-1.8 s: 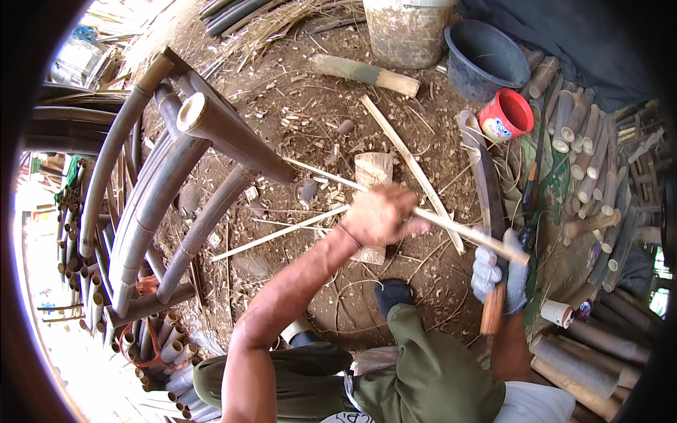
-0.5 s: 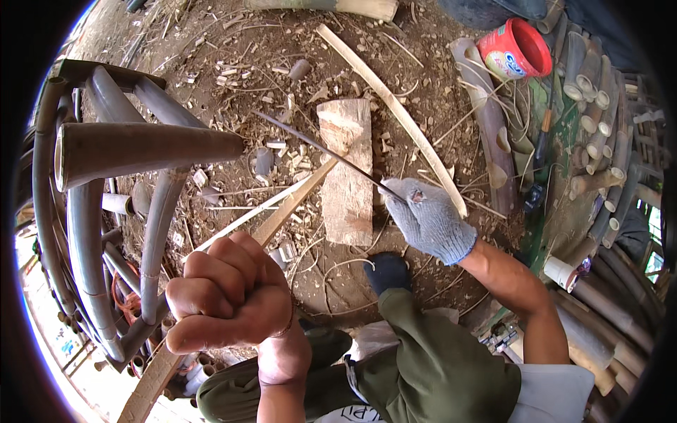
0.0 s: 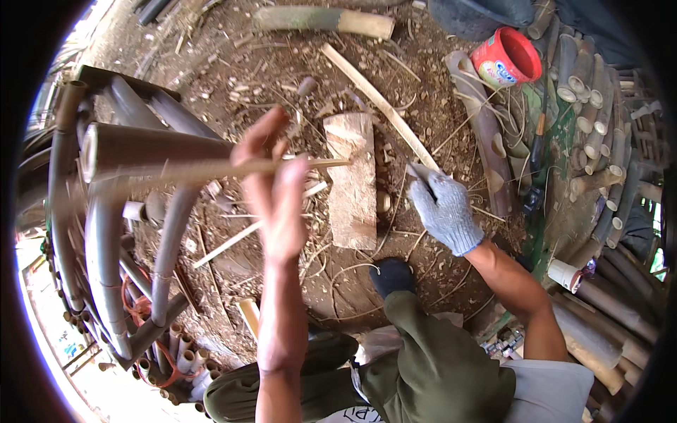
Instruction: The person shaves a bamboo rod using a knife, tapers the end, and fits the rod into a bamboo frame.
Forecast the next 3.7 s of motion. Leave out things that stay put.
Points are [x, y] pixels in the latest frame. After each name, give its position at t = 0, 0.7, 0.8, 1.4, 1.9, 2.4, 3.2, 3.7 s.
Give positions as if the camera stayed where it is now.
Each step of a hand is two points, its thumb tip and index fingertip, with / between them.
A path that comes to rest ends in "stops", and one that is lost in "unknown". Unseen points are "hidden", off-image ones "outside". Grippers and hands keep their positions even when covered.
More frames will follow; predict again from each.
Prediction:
machete with wooden handle: [417, 176] [308, 286] [305, 299] [337, 144] [371, 63] [253, 374] [171, 146] outside
thin bamboo strip: [227, 169] [275, 242] [276, 255] [314, 306] [255, 341] [205, 387] [273, 376] [259, 374]
left hand: [298, 150]/[276, 125] [303, 317]/[306, 300] [303, 326]/[300, 305] [329, 405]/[322, 391] [298, 416]/[300, 396] outside/[251, 388] outside/[299, 418] outside/[304, 413]
right hand: [415, 185]/[413, 168] [344, 304]/[361, 279] [341, 316]/[358, 288] [385, 182]/[419, 166] [415, 114]/[424, 138] [298, 397]/[329, 362] [254, 282]/[330, 213] [459, 2]/[449, 126]

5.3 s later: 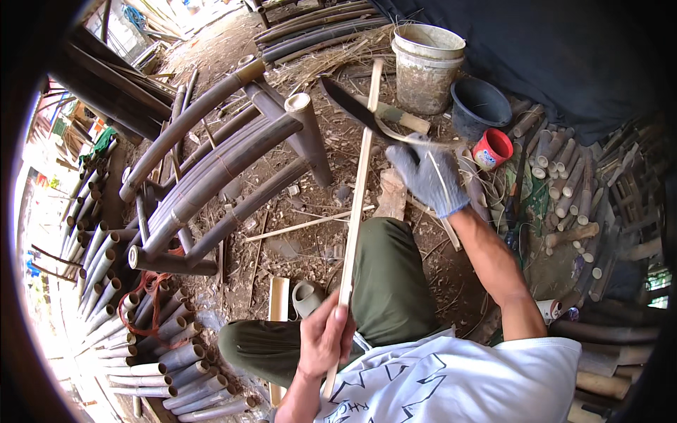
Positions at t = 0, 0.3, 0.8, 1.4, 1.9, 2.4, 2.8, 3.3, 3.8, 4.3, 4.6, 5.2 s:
machete with wooden handle: [372, 123] [451, 78] [339, 152] [326, 230] [370, 136] [373, 148] [357, 152] [355, 180] [339, 194] [472, 79] [341, 194] [383, 111]
thin bamboo strip: [354, 227] [351, 253] [292, 283] [315, 206] [338, 248] [320, 237] [345, 226] [314, 224] [329, 237] [325, 271] [323, 224] [345, 249]
left hand: [343, 305]/[352, 283] [320, 353]/[331, 338] [309, 233]/[308, 203] [323, 252]/[321, 235] [329, 327]/[326, 309] [323, 287]/[324, 267] [340, 272]/[340, 249] [304, 265]/[319, 240] [314, 277]/[331, 250] [307, 340]/[326, 316] [318, 246]/[331, 231] [332, 302]/[339, 280]
right hand: [386, 153]/[399, 156] [439, 94]/[439, 121] [325, 172]/[323, 185] [350, 242]/[369, 224] [387, 152]/[408, 150] [401, 168]/[414, 171] [382, 182]/[400, 183] [379, 199]/[397, 193] [362, 213]/[383, 192] [455, 95]/[452, 112] [369, 213]/[393, 199] [401, 133]/[423, 137]

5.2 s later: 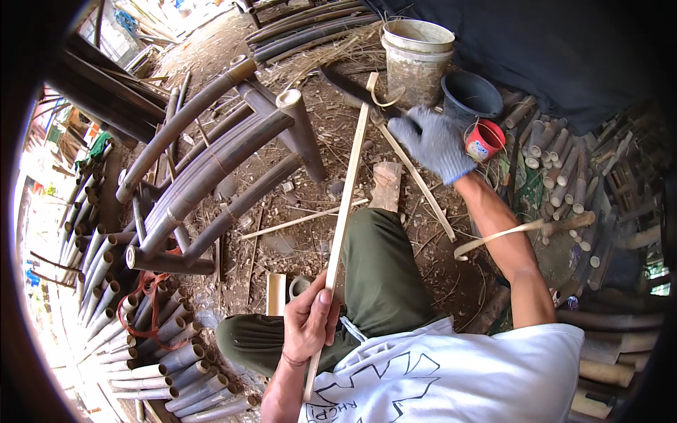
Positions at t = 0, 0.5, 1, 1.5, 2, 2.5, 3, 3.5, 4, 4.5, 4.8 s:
machete with wooden handle: [372, 103] [427, 71] [325, 149] [392, 110] [420, 108] [373, 171] hidden hidden hidden [344, 147] [344, 147]
thin bamboo strip: [338, 238] [344, 242] [305, 238] [309, 272] [262, 227] [166, 185] [172, 179] [169, 169] [188, 177] [196, 192] [206, 195]
left hand: [326, 290]/[333, 269] [329, 304]/[334, 285] [312, 211]/[324, 206] [313, 265]/[324, 260] [258, 227]/[273, 230] [131, 195]/[128, 196] [148, 187]/[143, 195] [140, 180]/[134, 185] [161, 188]/[162, 191] [111, 240]/[121, 228] [113, 240]/[124, 231]
right hand: [390, 124]/[413, 127] [412, 88]/[409, 118] [343, 168]/[367, 159] [383, 121]/[396, 140] [418, 113]/[425, 139] [377, 157]/[389, 143] [296, 94]/[300, 98] [295, 94]/[299, 98] [291, 95]/[298, 97] [300, 87]/[297, 94] [295, 98]/[294, 106]

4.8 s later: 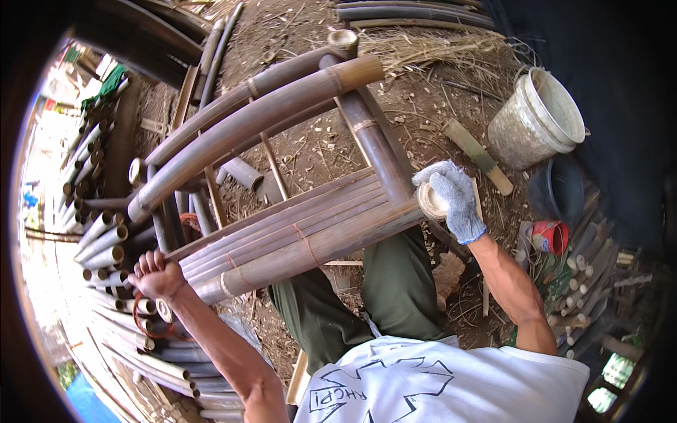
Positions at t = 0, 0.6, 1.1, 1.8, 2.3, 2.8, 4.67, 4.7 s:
machete with wooden handle: [450, 243] [450, 243] [335, 287] [93, 329] [84, 329] [95, 303] [291, 141] [294, 138]
thin bamboo strip: [254, 219] [248, 205] [251, 193] [253, 170] [257, 179] [259, 178] [264, 200] [266, 201]
left hand: [129, 275]/[146, 272] [146, 254]/[155, 248] [167, 253]/[170, 249] [191, 224]/[202, 214] [194, 228]/[202, 222] [199, 227]/[207, 221] [208, 210]/[215, 224] [210, 212]/[216, 226]
right hand: [433, 174]/[423, 178] [457, 176]/[451, 168] [481, 256]/[486, 233] [85, 258]/[88, 254] [90, 290]/[90, 283] [97, 268]/[94, 260] [322, 187]/[311, 168] [324, 187]/[312, 166]

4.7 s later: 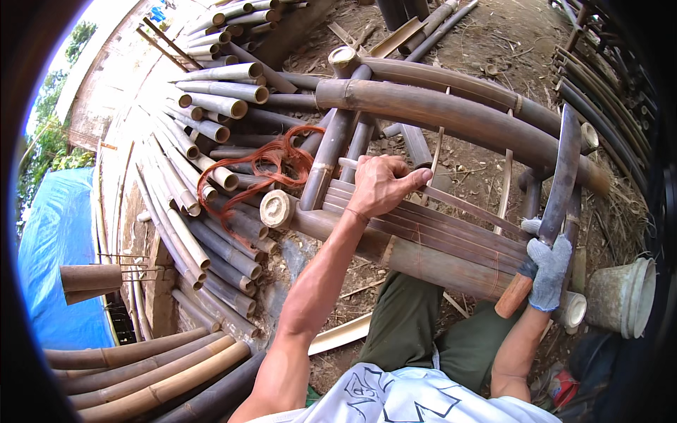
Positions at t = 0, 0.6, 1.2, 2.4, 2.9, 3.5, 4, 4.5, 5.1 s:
machete with wooden handle: [559, 201] [469, 168] hidden [530, 344] [542, 389] outside outside outside [548, 417]
thin bamboo strip: [441, 196] [445, 207] [463, 208] [456, 165] stops
wide bamboo slat: [529, 357] [529, 357] [529, 357] [526, 349] [544, 380] [550, 392] [539, 398] [539, 410] [550, 408]
left hand: [431, 174]/[409, 186] [467, 238]/[440, 188] [475, 250]/[466, 208] [497, 368]/[507, 367] [608, 350]/[602, 326] [557, 413]/[577, 400] [539, 414]/[559, 417] outside [582, 415]/[590, 397]
right hand: [531, 245]/[532, 221] [508, 209]/[497, 164] [598, 283]/[592, 264] [512, 364]/[514, 367] [507, 398]/[513, 397] outside outside outside outside/[529, 422]

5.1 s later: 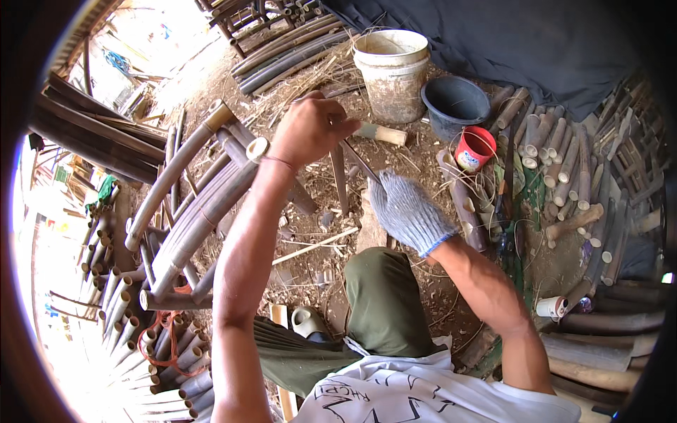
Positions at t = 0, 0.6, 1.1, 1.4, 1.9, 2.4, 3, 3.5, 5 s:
machete with wooden handle: [362, 164] [370, 182] [364, 186] [383, 230] [404, 227] [376, 221] [390, 234] [408, 197] [366, 199]
wide bamboo slat: [337, 164] [339, 157] [336, 158] [335, 156] [293, 209] [310, 247] [313, 244] [310, 147] [344, 236]
narrow split bamboo strip: hidden [346, 129] [344, 138] [347, 140] [359, 148] stops
left hand: [347, 108]/[336, 106] [340, 95]/[331, 91] [346, 84]/[331, 91] [330, 74]/[320, 86] [257, 190]/[279, 203] [268, 227]/[290, 229] [275, 217]/[294, 220] [360, 202]/[358, 198] [323, 335]/[319, 320]
right hand: [367, 186]/[378, 191] [376, 198]/[387, 206] [378, 208]/[385, 211] [388, 238]/[395, 252] [411, 243]/[418, 248] [391, 238]/[395, 242] [394, 241]/[399, 243] [413, 217]/[418, 209] [394, 172]/[410, 170]

